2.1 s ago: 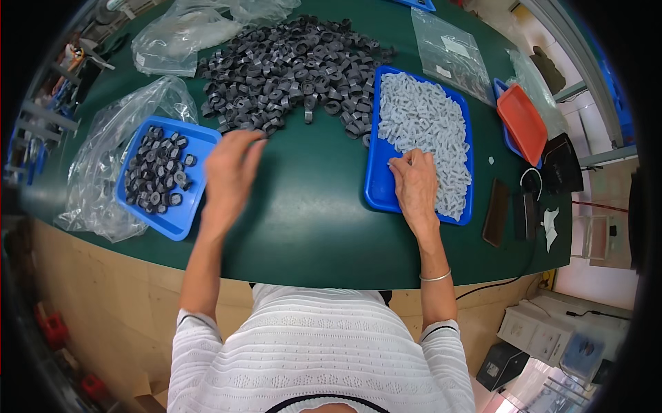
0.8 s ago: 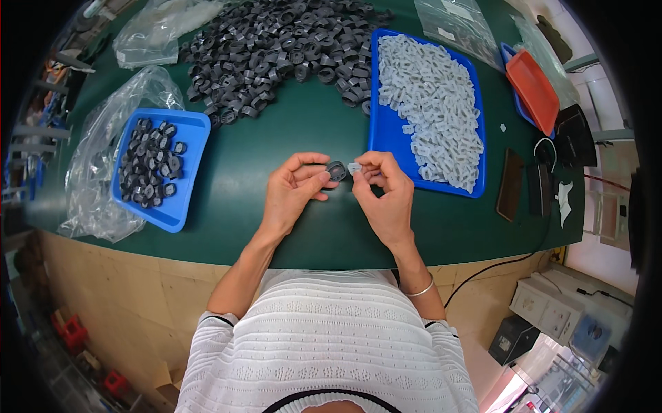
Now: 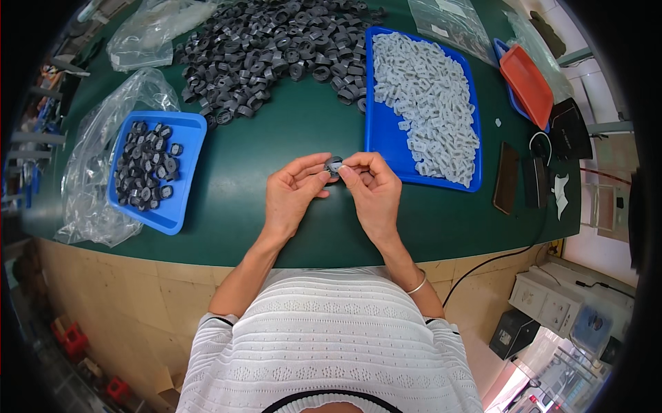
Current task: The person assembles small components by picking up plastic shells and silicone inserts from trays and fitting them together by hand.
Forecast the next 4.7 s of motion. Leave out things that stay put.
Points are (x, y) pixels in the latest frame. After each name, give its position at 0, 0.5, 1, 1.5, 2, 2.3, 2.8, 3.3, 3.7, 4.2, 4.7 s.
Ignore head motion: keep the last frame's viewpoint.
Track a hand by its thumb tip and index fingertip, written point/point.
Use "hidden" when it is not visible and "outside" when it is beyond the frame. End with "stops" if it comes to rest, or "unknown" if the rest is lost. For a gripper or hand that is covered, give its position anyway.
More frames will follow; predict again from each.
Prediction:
dark gray plastic shell: (333, 166) (330, 166) (331, 174) (332, 178) (330, 195) (326, 199) (323, 200) (320, 200) (321, 188) (329, 185) hidden
light gray silicone insert: (336, 166) (333, 167) (333, 172) (333, 177) (329, 193) hidden hidden hidden hidden hidden hidden
left hand: (327, 174)/(327, 155) (326, 174)/(325, 156) (328, 187)/(328, 167) (330, 182)/(329, 164) (331, 195)/(330, 184) (328, 197)/(326, 189) (323, 199)/(322, 192) (320, 198)/(322, 190) (319, 182)/(322, 187) (320, 175)/(321, 190) (325, 113)/(322, 116)
right hand: (343, 167)/(346, 165) (338, 168)/(341, 166) (333, 175)/(334, 167) (340, 189)/(336, 166) (332, 208)/(330, 188) (328, 211)/(325, 190) (325, 213)/(323, 193) (323, 211)/(319, 191) (329, 193)/(330, 190) (324, 188)/(333, 179) (410, 133)/(408, 127)

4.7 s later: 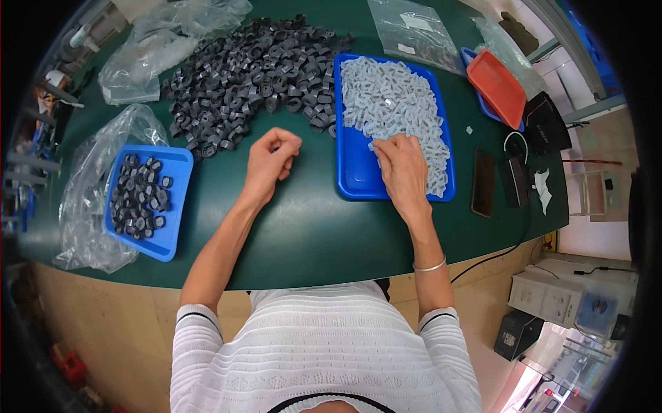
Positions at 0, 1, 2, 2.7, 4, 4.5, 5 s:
light gray silicone insert: (372, 146) (337, 183) (325, 197) (323, 200) (315, 208) (312, 207) (307, 206)
left hand: (299, 142)/(297, 145) (303, 192)/(309, 183) (308, 205)/(314, 188) (310, 209)/(313, 192) (309, 217)/(308, 197) (306, 215)/(307, 196) (302, 208)/(302, 197)
right hand: (380, 153)/(378, 147) (344, 181)/(335, 181) (330, 207)/(327, 195) (330, 204)/(330, 202) (321, 209)/(322, 210) (316, 201)/(319, 194) (311, 219)/(308, 201)

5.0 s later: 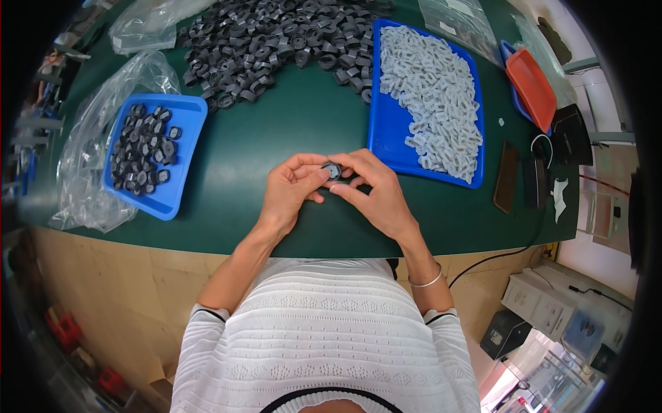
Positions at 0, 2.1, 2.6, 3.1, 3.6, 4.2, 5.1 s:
dark gray plastic shell: (332, 170) (322, 163) (322, 167) (320, 163) (293, 156) (265, 150) hidden
dark gray plastic shell: hidden hidden hidden hidden hidden (297, 146) (321, 168)
light gray silicone insert: hidden hidden (402, 117) (395, 119) (373, 142) (340, 177) (336, 181)
left hand: (326, 172)/(327, 160) (312, 155)/(317, 167) (314, 153)/(319, 170) (310, 147)/(315, 165) (338, 90)/(333, 81) (288, 146)/(286, 145) (283, 166)/(292, 160)
right hand: (335, 185)/(334, 165) (391, 130)/(390, 114) (404, 122)/(406, 113) (397, 125)/(398, 112) (343, 191)/(335, 177) (346, 191)/(341, 165) (340, 194)/(343, 170)

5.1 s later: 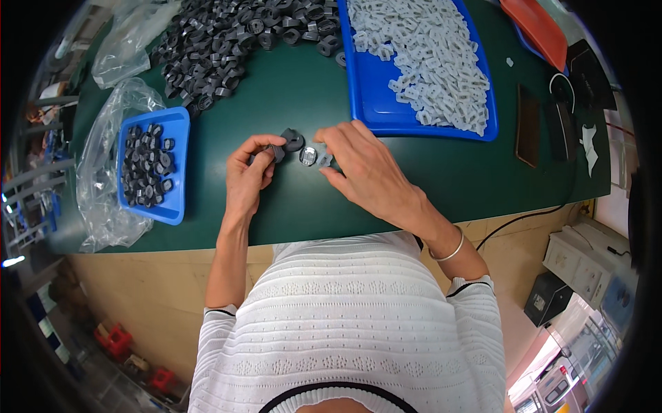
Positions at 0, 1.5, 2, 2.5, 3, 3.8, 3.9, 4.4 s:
dark gray plastic shell: (276, 154) (304, 168) (308, 157) (303, 156) (307, 156) (314, 177) stops
left hand: (272, 152)/(280, 144) (290, 166)/(302, 154) (294, 161)/(302, 147) (296, 163)/(300, 146) (301, 166)/(302, 149) (314, 175)/(313, 161) (315, 176)/(314, 166) (312, 175)/(315, 169)
right hand: (332, 169)/(325, 144) (333, 168)/(332, 153) (315, 161)/(317, 160) (311, 163)/(317, 162) (310, 156)/(311, 149) (317, 190)/(307, 169) (317, 192)/(307, 170) (319, 187)/(313, 170)

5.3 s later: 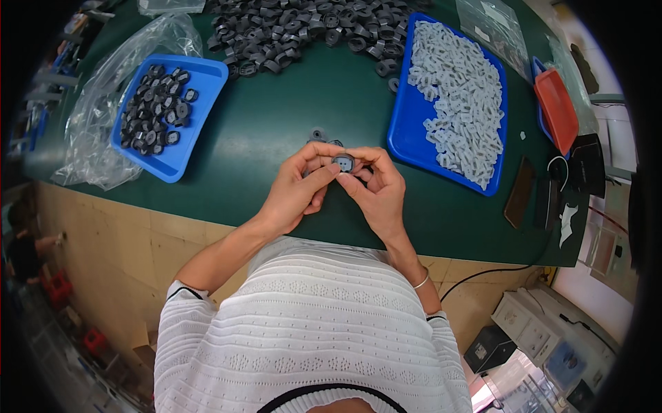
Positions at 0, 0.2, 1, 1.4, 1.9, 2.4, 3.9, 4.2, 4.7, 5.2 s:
dark gray plastic shell: hidden (308, 175) (307, 188) (306, 196) (304, 193) (301, 191) hidden hidden hidden hidden
dark gray plastic shell: (343, 163) (340, 164) (338, 174) (336, 178) (330, 183) (334, 176) (328, 170) (324, 173) hidden hidden
light gray silicone insert: (343, 164) (340, 165) hidden hidden hidden (334, 176) hidden hidden hidden hidden
left hand: (337, 168)/(342, 158) (337, 169)/(340, 157) (333, 182)/(342, 162) (331, 187)/(341, 163) (328, 192)/(342, 171) (328, 189)/(334, 161) (320, 154)/(321, 174) (319, 156)/(317, 176) (286, 145)/(286, 144) (188, 105)/(179, 81)
right hand: (338, 176)/(346, 152) (342, 173)/(346, 154) (344, 167)/(340, 157) (341, 177)/(337, 168) (336, 179)/(331, 170) (347, 178)/(344, 162) (335, 178)/(335, 162) (326, 173)/(335, 165) (341, 163)/(345, 149) (456, 129)/(457, 124)

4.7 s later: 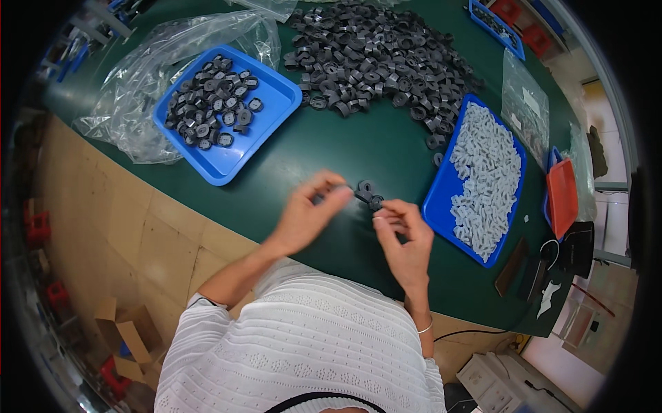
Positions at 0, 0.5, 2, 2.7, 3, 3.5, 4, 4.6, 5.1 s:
dark gray plastic shell: (365, 188) (365, 188) (349, 184) (360, 208) (363, 213) (373, 206) (376, 208) stops
light gray silicone insert: hidden hidden (395, 222) (367, 222) (370, 223) (383, 215) (409, 219) (396, 212) (386, 208)
left hand: (341, 188)/(339, 187) (246, 111)/(245, 83) (345, 201)/(349, 193) (350, 205)/(359, 194) (359, 210)/(370, 200) (370, 211)/(377, 197) (367, 207)/(375, 195) (371, 211)/(376, 191) (373, 212)/(376, 191)
right hand: (382, 218)/(388, 207) (477, 209)/(478, 205) (395, 229)/(398, 220) (371, 225)/(365, 211) (376, 228)/(373, 214) (386, 222)/(390, 211) (409, 225)/(414, 214) (400, 216)/(402, 209) (390, 213)/(391, 215)

